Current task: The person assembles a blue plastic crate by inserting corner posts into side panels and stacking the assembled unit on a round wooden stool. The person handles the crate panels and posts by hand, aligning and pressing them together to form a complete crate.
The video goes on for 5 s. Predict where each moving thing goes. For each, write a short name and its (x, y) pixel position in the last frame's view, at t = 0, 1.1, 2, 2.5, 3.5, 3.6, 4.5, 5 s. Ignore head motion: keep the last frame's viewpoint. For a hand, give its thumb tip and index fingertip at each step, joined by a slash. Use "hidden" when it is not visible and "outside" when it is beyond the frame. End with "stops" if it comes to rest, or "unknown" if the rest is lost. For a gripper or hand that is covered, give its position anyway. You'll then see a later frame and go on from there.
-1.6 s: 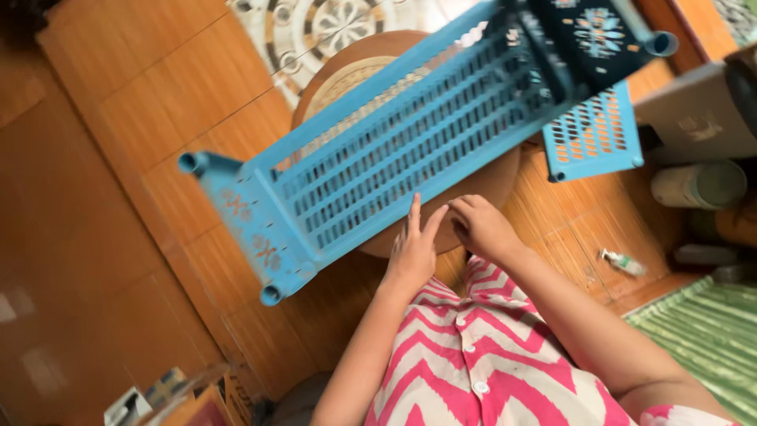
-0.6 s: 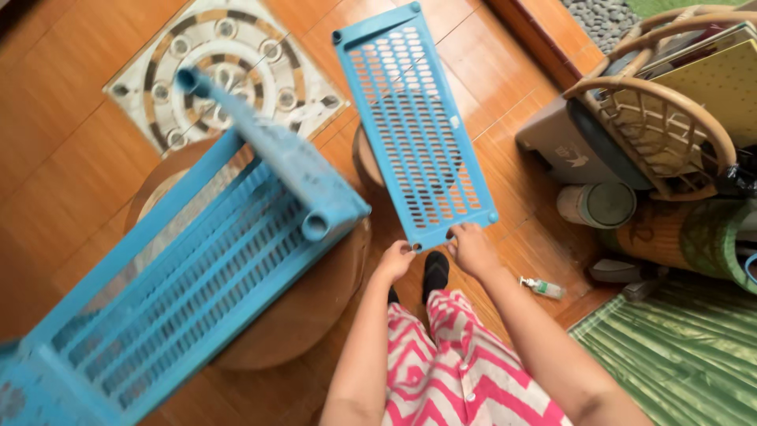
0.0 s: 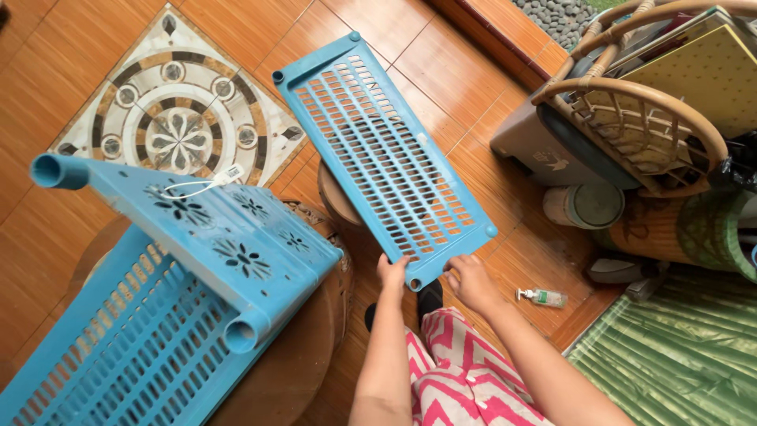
blue slotted plastic shelf panel: (382, 160) (401, 159) (131, 369) (88, 410) (148, 386) (111, 422) (174, 347) (170, 368)
left hand: (407, 255)/(397, 248) (369, 388)/(355, 360) outside outside outside outside outside (111, 293)/(47, 275)
right hand: (446, 275)/(448, 270) (514, 278)/(539, 242) outside outside (134, 167)/(148, 142) (112, 172)/(124, 148) (121, 166)/(151, 133) (124, 178)/(152, 155)

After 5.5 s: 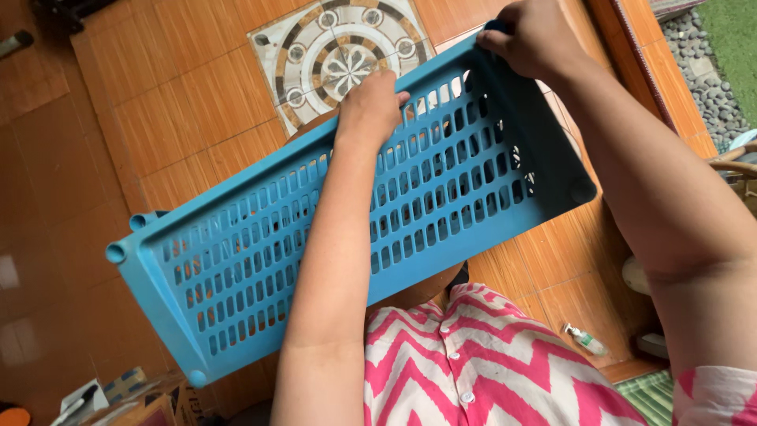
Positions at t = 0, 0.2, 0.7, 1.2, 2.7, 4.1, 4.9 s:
blue slotted plastic shelf panel: (355, 207) (351, 210) (352, 211) (379, 220) (409, 208) (404, 208) (423, 165)
left hand: (406, 95)/(391, 91) (416, 112)/(388, 80) (491, 257)/(497, 208) (541, 230)/(593, 199) (526, 219)/(579, 199) (520, 74)/(484, 89) (523, 59)/(493, 74)
right hand: (483, 36)/(498, 31) (479, 49)/(498, 44) (536, 68)/(544, 51) (543, 225)/(554, 188) (537, 227)/(556, 184) (506, 90)/(487, 82) (503, 79)/(475, 84)

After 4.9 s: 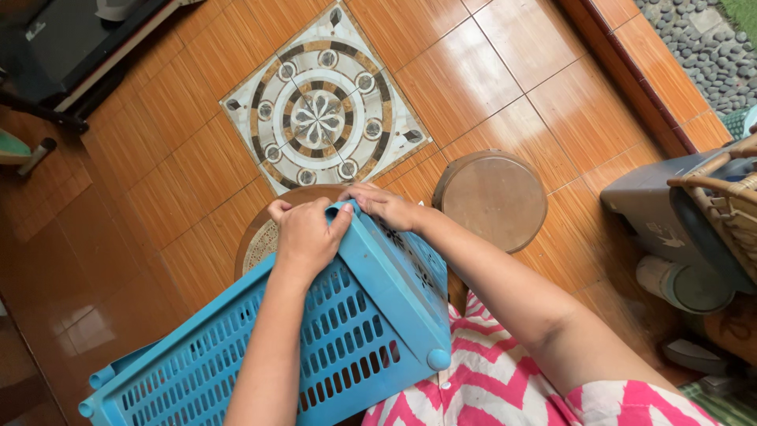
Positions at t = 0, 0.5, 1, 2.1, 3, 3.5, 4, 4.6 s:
blue slotted plastic shelf panel: (266, 349) (248, 366) outside outside outside outside outside outside
left hand: (349, 206)/(333, 217) (349, 215)/(313, 197) (352, 410)/(320, 360) outside outside outside outside outside
right hand: (357, 204)/(342, 203) (350, 214)/(334, 204) (352, 344)/(338, 317) outside outside outside outside outside

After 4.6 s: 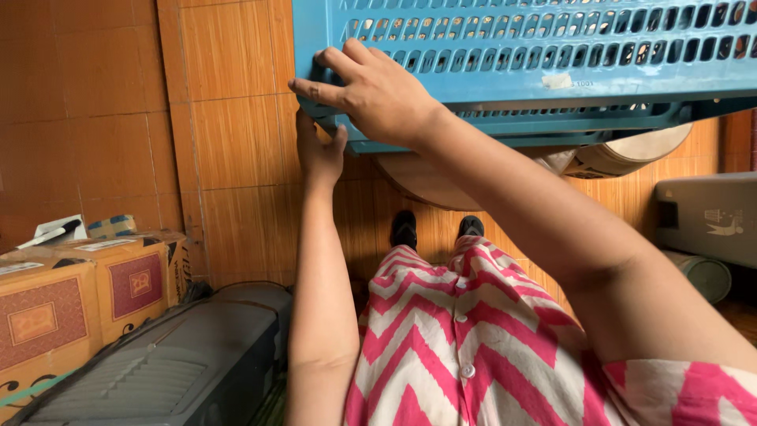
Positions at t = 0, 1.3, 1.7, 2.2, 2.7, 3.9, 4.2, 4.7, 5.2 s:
blue slotted plastic shelf panel: (538, 24) outside outside (543, 8) outside (581, 21) (574, 33) (580, 34) (559, 47)
blue plastic rack with side panels: (509, 112) (523, 97) (523, 97) (523, 97) (523, 97) (523, 97) (521, 113) (530, 110) (538, 106)
left hand: (343, 127)/(315, 96) (274, 70)/(265, 41) outside outside outside (434, 143)/(426, 100) (393, 139)/(390, 97) (385, 144)/(391, 98) (387, 129)/(390, 77)
right hand: (348, 104)/(292, 81) (378, 114)/(369, 77) (395, 99)/(386, 65) outside outside (626, 158)/(644, 114) (642, 118)/(671, 66) (651, 115)/(667, 63) (651, 100)/(662, 45)

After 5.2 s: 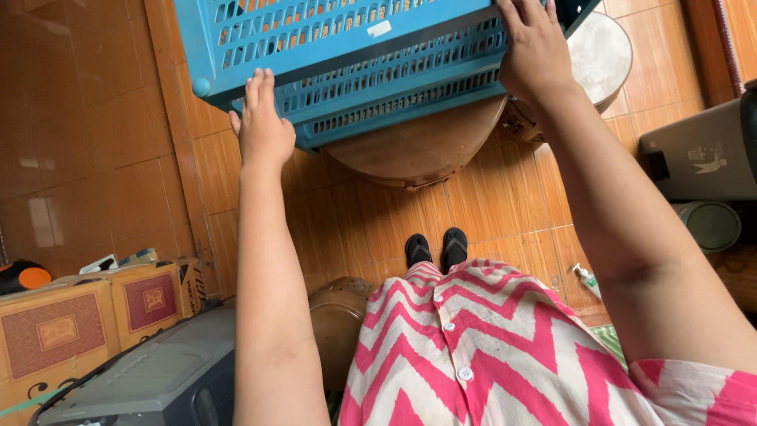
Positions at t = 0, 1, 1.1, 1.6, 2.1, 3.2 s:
blue plastic rack with side panels: (396, 73) (382, 90) stops
left hand: (276, 120)/(266, 71) (296, 208)/(312, 182) (251, 223)/(266, 189) (212, 252)/(222, 208) (226, 258)/(237, 215) (233, 257)/(244, 217)
right hand: (514, 51)/outside (499, 193)/(494, 168) (549, 159)/(527, 148) (644, 120)/(572, 98) (609, 120)/(544, 106) (609, 120)/(549, 108)

